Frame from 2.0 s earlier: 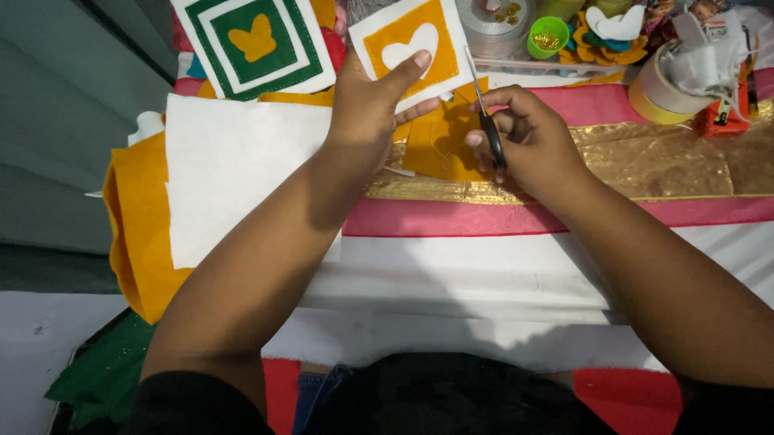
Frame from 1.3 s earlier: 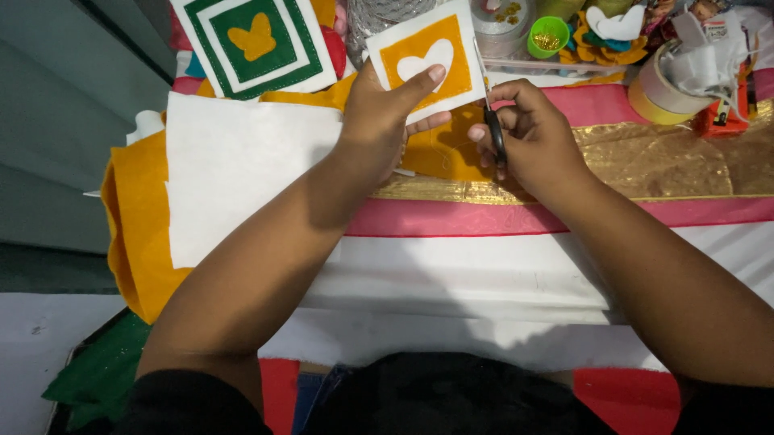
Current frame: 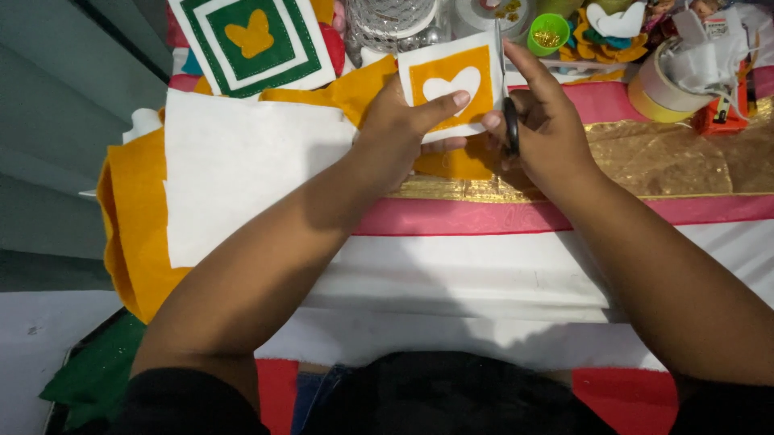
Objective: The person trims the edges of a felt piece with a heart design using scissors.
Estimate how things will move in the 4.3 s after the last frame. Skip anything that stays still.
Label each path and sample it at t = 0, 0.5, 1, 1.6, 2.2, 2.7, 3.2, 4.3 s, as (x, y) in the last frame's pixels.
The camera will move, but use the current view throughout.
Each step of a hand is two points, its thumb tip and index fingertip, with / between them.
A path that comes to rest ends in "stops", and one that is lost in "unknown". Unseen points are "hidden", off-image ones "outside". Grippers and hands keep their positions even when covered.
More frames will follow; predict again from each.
white and orange felt square with heart: (451, 87) (444, 82) (438, 79) (465, 110) (422, 62) (412, 57) (414, 58) (425, 68)
black-handled scissors: (505, 94) (508, 84) (702, 87) (541, 70) (506, 114) (486, 124) (486, 123) (492, 118)
left hand: (458, 99)/(454, 78) (453, 92)/(452, 78) (440, 86)/(439, 67) (465, 116)/(463, 60) (426, 71)/(399, 13) (418, 61)/(391, 10) (419, 62)/(393, 10) (431, 76)/(406, 19)
right hand: (485, 119)/(506, 43) (490, 113)/(514, 36) (680, 75)/(738, 36) (509, 109)/(524, 74) (490, 133)/(498, 109) (472, 150)/(469, 122) (473, 145)/(471, 117) (476, 141)/(476, 109)

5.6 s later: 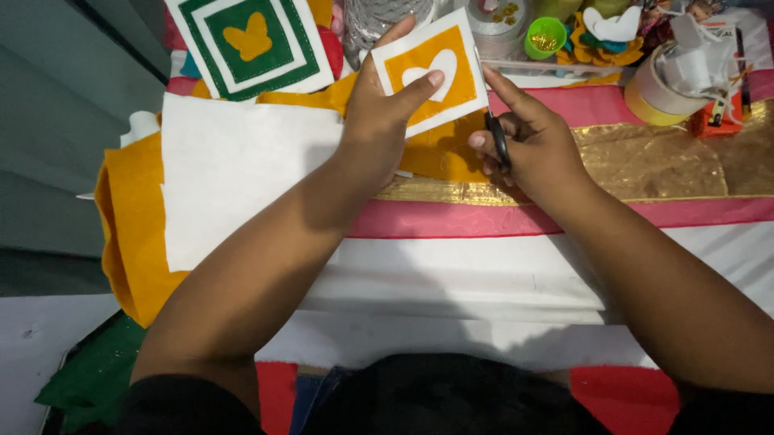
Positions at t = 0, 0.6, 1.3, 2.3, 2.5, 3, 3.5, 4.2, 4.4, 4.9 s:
white and orange felt square with heart: (431, 74) (437, 84) (435, 87) (437, 96) stops
black-handled scissors: (491, 115) (494, 113) (561, 64) (533, 108) (492, 114) (493, 116) (494, 114) (495, 112) stops
left hand: (436, 85)/(412, 23) (441, 94)/(421, 33) (439, 94)/(423, 42) (441, 95)/(432, 51) (439, 94)/(430, 49) (443, 98)/(433, 56) (438, 94)/(430, 51) (444, 98)/(438, 58) (444, 97)/(436, 57) (450, 89)/(431, 51)
right hand: (471, 143)/(487, 66) (473, 139)/(488, 66) (535, 85)/(574, 10) (514, 128)/(515, 101) (473, 133)/(483, 108) (475, 131)/(480, 110) (480, 129)/(481, 108) (479, 128)/(481, 109) (477, 129)/(479, 108) (470, 124)/(479, 105)

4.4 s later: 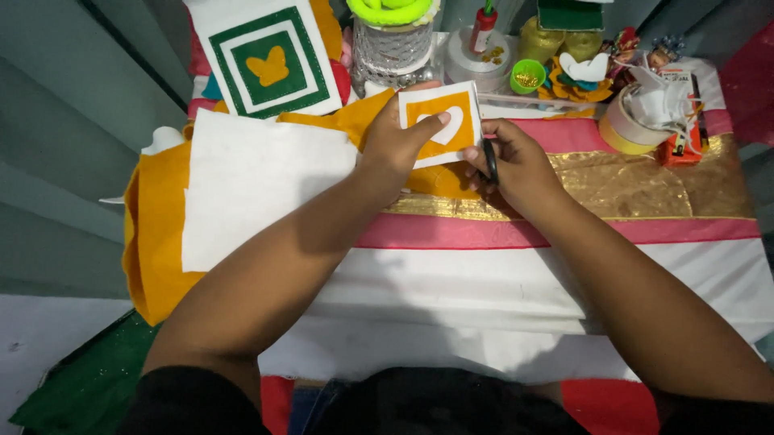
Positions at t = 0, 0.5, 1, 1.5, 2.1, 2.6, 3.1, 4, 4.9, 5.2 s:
white and orange felt square with heart: (439, 124) (438, 122) (439, 123) (438, 121) (438, 125) (442, 126) (442, 125) (465, 152) (459, 123) (429, 88)
black-handled scissors: (485, 138) (482, 135) (482, 135) (483, 134) (485, 128) (485, 131) (485, 130) (538, 104) (552, 103) (515, 126)
left hand: (443, 123)/(436, 89) (448, 117)/(431, 84) (446, 115)/(428, 84) (446, 112)/(428, 85) (449, 115)/(430, 86) (452, 118)/(434, 86) (450, 117)/(433, 88) (465, 149)/(459, 143) (467, 148)/(478, 107) (445, 110)/(448, 74)
right hand: (470, 151)/(472, 134) (464, 148)/(471, 132) (464, 149)/(471, 132) (464, 147)/(474, 132) (469, 145)/(475, 127) (471, 144)/(478, 128) (469, 141)/(476, 124) (503, 127)/(528, 88) (519, 127)/(547, 95) (494, 151)/(501, 108)

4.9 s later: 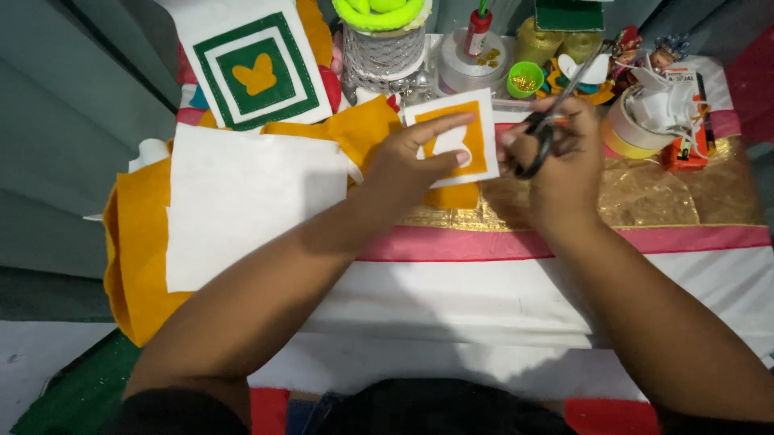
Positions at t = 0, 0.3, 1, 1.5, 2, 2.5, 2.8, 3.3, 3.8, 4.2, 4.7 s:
white and orange felt square with heart: (451, 138) (418, 104) (420, 99) (418, 101) (414, 101) (420, 104) (430, 108) (428, 109) (440, 123) (444, 129) (446, 134)
black-handled scissors: (548, 116) (509, 139) (484, 162) (482, 161) (481, 161) (485, 164) (487, 157) (486, 155) (491, 150) stops
left hand: (460, 164)/(471, 121) (436, 126)/(438, 89) (440, 130)/(440, 80) (438, 132)/(438, 82) (436, 130)/(437, 83) (442, 134)/(440, 87) (447, 143)/(452, 92) (446, 144)/(445, 82) (453, 156)/(457, 96) (457, 163)/(461, 98) (458, 167)/(465, 106)
right hand: (513, 141)/(542, 108) (488, 165)/(495, 120) (460, 182)/(472, 162) (459, 182)/(469, 162) (459, 184)/(468, 166) (458, 183)/(471, 164) (461, 178)/(473, 157) (459, 178)/(472, 161) (465, 171)/(474, 154) (470, 168)/(481, 152) (466, 163)/(478, 151)

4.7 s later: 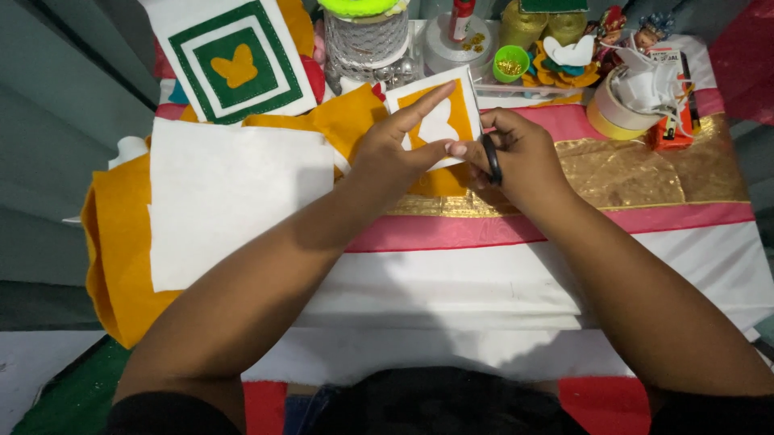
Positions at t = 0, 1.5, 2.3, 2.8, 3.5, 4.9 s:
white and orange felt square with heart: (433, 120) (445, 135) (402, 89) (402, 88) (402, 89) (414, 99)
black-handled scissors: (484, 132) (516, 119) (471, 153) (471, 151) (472, 151) (474, 145)
left hand: (446, 153)/(451, 90) (446, 155)/(460, 121) (409, 109)/(415, 61) (407, 108)/(412, 61) (406, 110)/(410, 60) (415, 120)/(423, 70)
right hand: (455, 149)/(468, 137) (486, 148)/(499, 120) (448, 172)/(460, 162) (447, 170)/(458, 158) (448, 170)/(458, 160) (448, 165)/(462, 154)

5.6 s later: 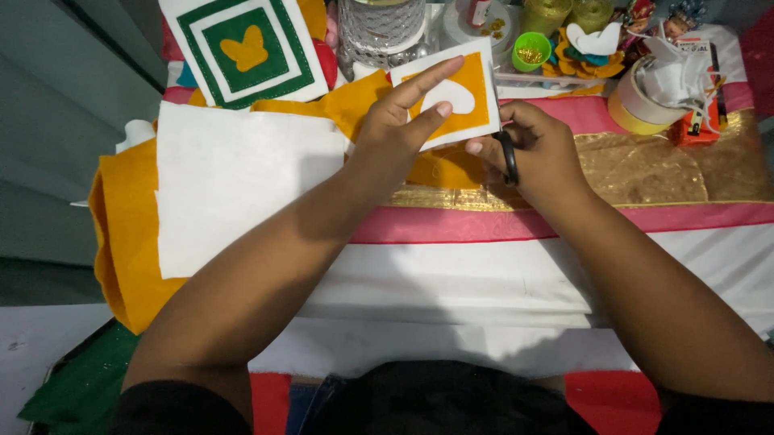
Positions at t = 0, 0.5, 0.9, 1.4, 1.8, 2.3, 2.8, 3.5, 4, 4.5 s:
white and orange felt square with heart: (444, 95) (452, 105) (450, 105) (459, 122) (470, 110) (428, 74) (423, 70) (422, 70) (422, 70) (434, 82)
black-handled scissors: (502, 129) (508, 127) (505, 124) (533, 108) (539, 105) (513, 130) (483, 148) (485, 145) (486, 143) (488, 138)
left hand: (446, 116)/(458, 65) (452, 127)/(470, 80) (452, 126)/(467, 79) (449, 140)/(424, 28) (450, 121)/(431, 38) (435, 103)/(438, 48) (434, 101)/(433, 47) (433, 100)/(431, 47) (431, 102)/(427, 44) (439, 113)/(440, 57)
right hand: (474, 149)/(484, 127) (478, 146)/(496, 126) (475, 146)/(488, 122) (499, 120)/(514, 101) (501, 133)/(521, 107) (482, 146)/(497, 134) (456, 165)/(470, 157) (458, 162)/(472, 155) (457, 165)/(472, 154) (462, 159)/(475, 148)

